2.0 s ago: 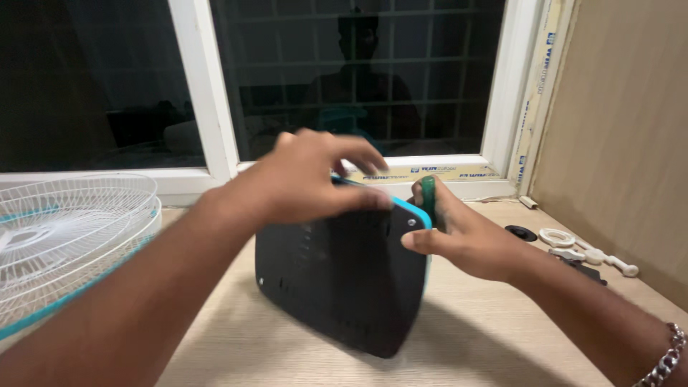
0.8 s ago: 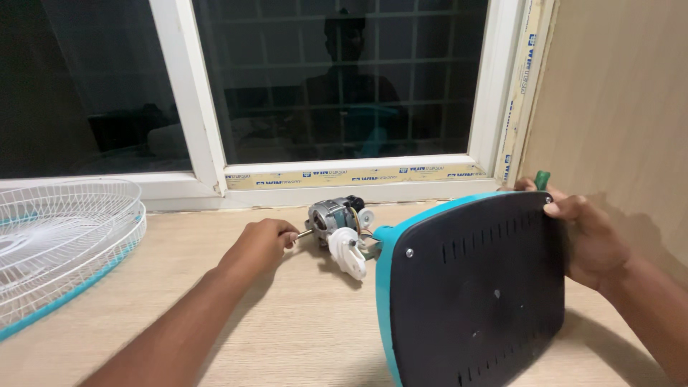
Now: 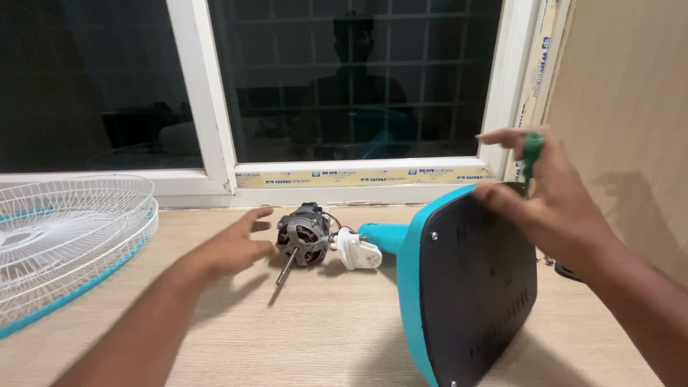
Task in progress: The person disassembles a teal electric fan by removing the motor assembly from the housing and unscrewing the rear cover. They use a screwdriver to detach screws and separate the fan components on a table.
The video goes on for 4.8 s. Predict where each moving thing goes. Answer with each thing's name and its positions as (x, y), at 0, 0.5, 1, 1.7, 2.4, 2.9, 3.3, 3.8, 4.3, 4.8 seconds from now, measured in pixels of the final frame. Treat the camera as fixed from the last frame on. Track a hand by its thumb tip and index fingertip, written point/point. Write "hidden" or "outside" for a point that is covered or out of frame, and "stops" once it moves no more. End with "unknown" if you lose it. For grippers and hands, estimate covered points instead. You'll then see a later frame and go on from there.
teal fan stand with black base plate: (462, 282) (456, 276) (461, 268) (462, 270) (466, 274) (503, 269) (505, 273) (493, 270) (489, 271) (488, 273)
grey fan motor with white bracket: (304, 236) (304, 236) (299, 246) (293, 234) (270, 225) (258, 224) (247, 220) (259, 225) (274, 233) (280, 244)
green-handled screwdriver: (530, 159) (474, 171) (487, 164) (486, 166) (495, 166) (567, 154) (567, 156) (559, 157) (556, 160) (555, 161)
small silver screw: (434, 235) (425, 223) (441, 210) (444, 214) (462, 220) hidden hidden hidden (531, 229) (529, 231)
left hand: (280, 249)/(271, 213) (321, 237)/(293, 219) (314, 236)/(276, 219) (281, 199)/(301, 228) (244, 200)/(292, 228) (236, 205)/(288, 231) (233, 209)/(277, 228) (242, 212)/(282, 237) (247, 201)/(286, 228) (262, 211)/(290, 236)
right hand: (481, 191)/(499, 144) (431, 238)/(459, 180) (453, 196)/(472, 174) (456, 184)/(471, 175) (486, 179)/(480, 180) (572, 165)/(540, 179) (564, 163)/(542, 176) (561, 163)/(530, 173) (549, 164)/(529, 174) (548, 167)/(526, 176)

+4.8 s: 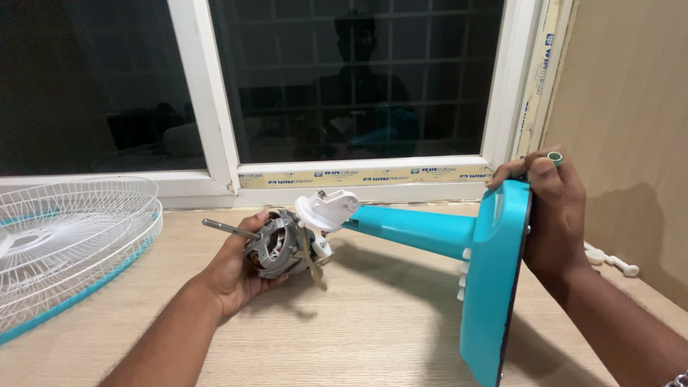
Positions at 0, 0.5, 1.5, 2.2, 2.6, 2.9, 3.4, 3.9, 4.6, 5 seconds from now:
teal fan stand with black base plate: (487, 272) (484, 272) (479, 270) (478, 270) (479, 269) (478, 271) (476, 272) (474, 271) (467, 271) (433, 262)
grey fan motor with white bracket: (281, 245) (272, 246) (298, 245) (313, 248) (311, 250) (311, 249) (301, 252) (291, 247) (298, 248) (297, 228)
green-handled screwdriver: (554, 159) (552, 161) (548, 160) (545, 159) (546, 159) (544, 162) (543, 161) (540, 161) (516, 170) (442, 165)
small silver screw: (528, 229) (525, 229) (516, 226) (512, 225) (513, 227) (512, 228) (510, 228) (504, 229) (463, 222) (385, 213)
left hand: (261, 212)/(290, 237) (251, 209)/(285, 229) (313, 247)/(299, 207) (335, 273)/(294, 225) (327, 274)/(289, 223) (325, 271)/(296, 226) (296, 264)/(279, 204) (262, 244)/(262, 212) (318, 269)/(314, 228) (314, 246)/(304, 212)
right hand: (546, 165)/(524, 174) (542, 167)/(523, 175) (539, 162)/(525, 174) (535, 161)/(522, 174) (536, 162)/(520, 174) (535, 165)/(519, 176) (535, 164)/(519, 177) (536, 170)/(518, 177) (463, 213)/(505, 177) (398, 208)/(433, 176)

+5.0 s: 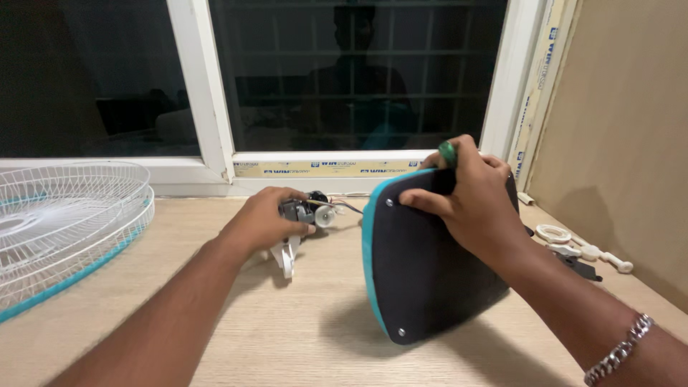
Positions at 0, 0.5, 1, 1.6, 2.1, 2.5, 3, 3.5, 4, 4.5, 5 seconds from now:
teal fan stand with black base plate: (435, 253) (389, 226) (382, 228) (386, 224) (386, 225) (387, 223) (386, 228) stops
green-handled screwdriver: (448, 155) (377, 142) (422, 143) (361, 170) (351, 181) (327, 196) (373, 155) (361, 182) (349, 186) hidden hidden
small silver screw: (389, 202) (320, 178) (314, 180) (314, 180) (314, 180) (314, 180) (314, 180) (314, 180) hidden hidden hidden
left hand: (313, 234)/(305, 200) (308, 152)/(310, 158) (334, 194)/(324, 161) (325, 188)/(320, 160) (326, 189)/(329, 182) (331, 201)/(326, 177) (320, 188)/(314, 166) (325, 189)/(317, 166) (318, 188)/(319, 176) (321, 188)/(321, 182) (315, 187)/(314, 165)
right hand: (402, 197)/(438, 166) (339, 177)/(372, 158) (413, 141)/(398, 142) (344, 176)/(355, 164) (329, 193)/(348, 170) (316, 210)/(331, 176) (355, 164)/(369, 149) (337, 193)/(356, 174) (325, 198)/(341, 177) (319, 195)/(302, 160) (326, 187)/(309, 168)

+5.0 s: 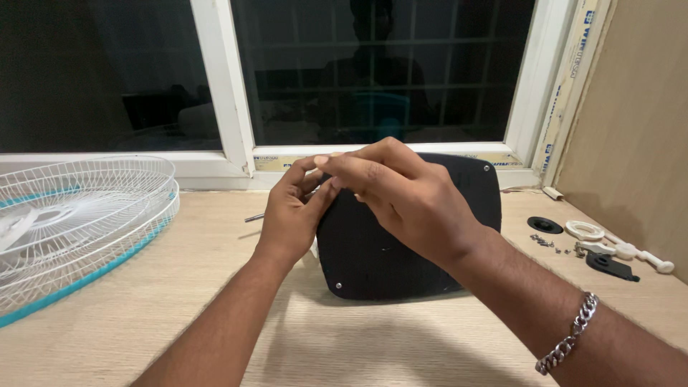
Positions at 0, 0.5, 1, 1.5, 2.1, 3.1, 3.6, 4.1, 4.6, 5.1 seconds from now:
left hand: (334, 182)/(333, 160) (338, 178)/(338, 157) (341, 184)/(336, 174) (340, 180)/(333, 162) (339, 182)/(333, 168) (341, 183)/(337, 167) (340, 181)/(335, 167) (341, 183)/(330, 157) (337, 182)/(332, 162) (338, 182)/(337, 161)
right hand: (347, 182)/(330, 163) (324, 209)/(302, 192) (321, 201)/(307, 175) (324, 208)/(302, 179) (335, 193)/(318, 164) (341, 188)/(323, 160) (345, 178)/(331, 153) (342, 195)/(314, 185) (339, 189)/(322, 169) (335, 199)/(314, 182)

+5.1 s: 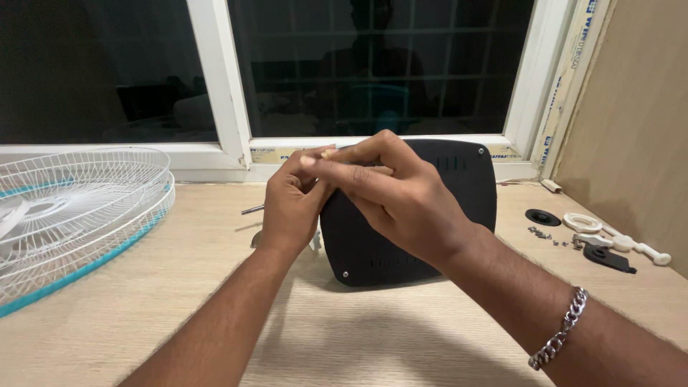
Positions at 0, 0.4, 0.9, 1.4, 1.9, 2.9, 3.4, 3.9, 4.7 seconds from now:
green-handled screwdriver: hidden hidden (348, 172) hidden hidden (347, 169) (364, 171) (379, 173) (399, 205)
left hand: (336, 171)/(334, 150) (338, 174)/(334, 152) (335, 172)/(334, 151) (334, 173)/(332, 153) (335, 173)/(332, 152) (335, 177)/(341, 155) (333, 178)/(334, 156) (336, 164)/(331, 159) (347, 163)/(336, 160)
right hand: (332, 188)/(310, 170) (332, 189)/(314, 161) (345, 180)/(330, 154) (350, 188)/(333, 173) (356, 179)/(336, 165) (336, 197)/(327, 184) (338, 195)/(324, 175) (355, 188)/(358, 170) (383, 213)/(394, 204)

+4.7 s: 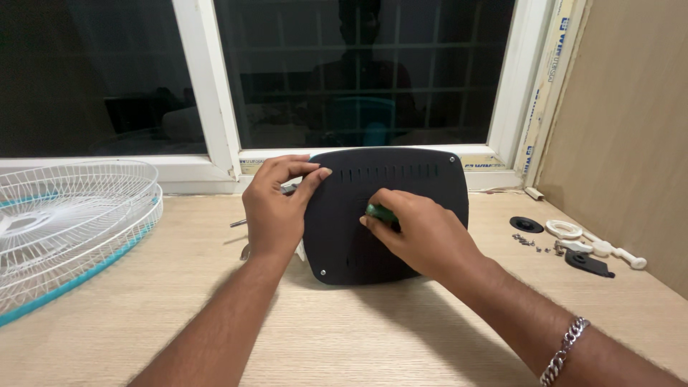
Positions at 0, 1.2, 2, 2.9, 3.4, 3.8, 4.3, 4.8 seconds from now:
green-handled screwdriver: (380, 214) (407, 198) (409, 197) (307, 289) (293, 293) (340, 221) (501, 128) (524, 153)
left hand: (328, 174)/(318, 172) (368, 209)/(347, 172) (361, 211)/(321, 196) (300, 244)/(301, 239) (292, 239)/(290, 238) (284, 216)/(280, 226) (344, 159)/(330, 141) (452, 163)/(447, 139)
right hand: (364, 222)/(374, 214) (374, 198)/(367, 209) (385, 204)/(376, 204) (297, 307)/(298, 295) (283, 311)/(282, 297) (321, 224)/(315, 233) (485, 133)/(481, 126) (506, 152)/(515, 146)

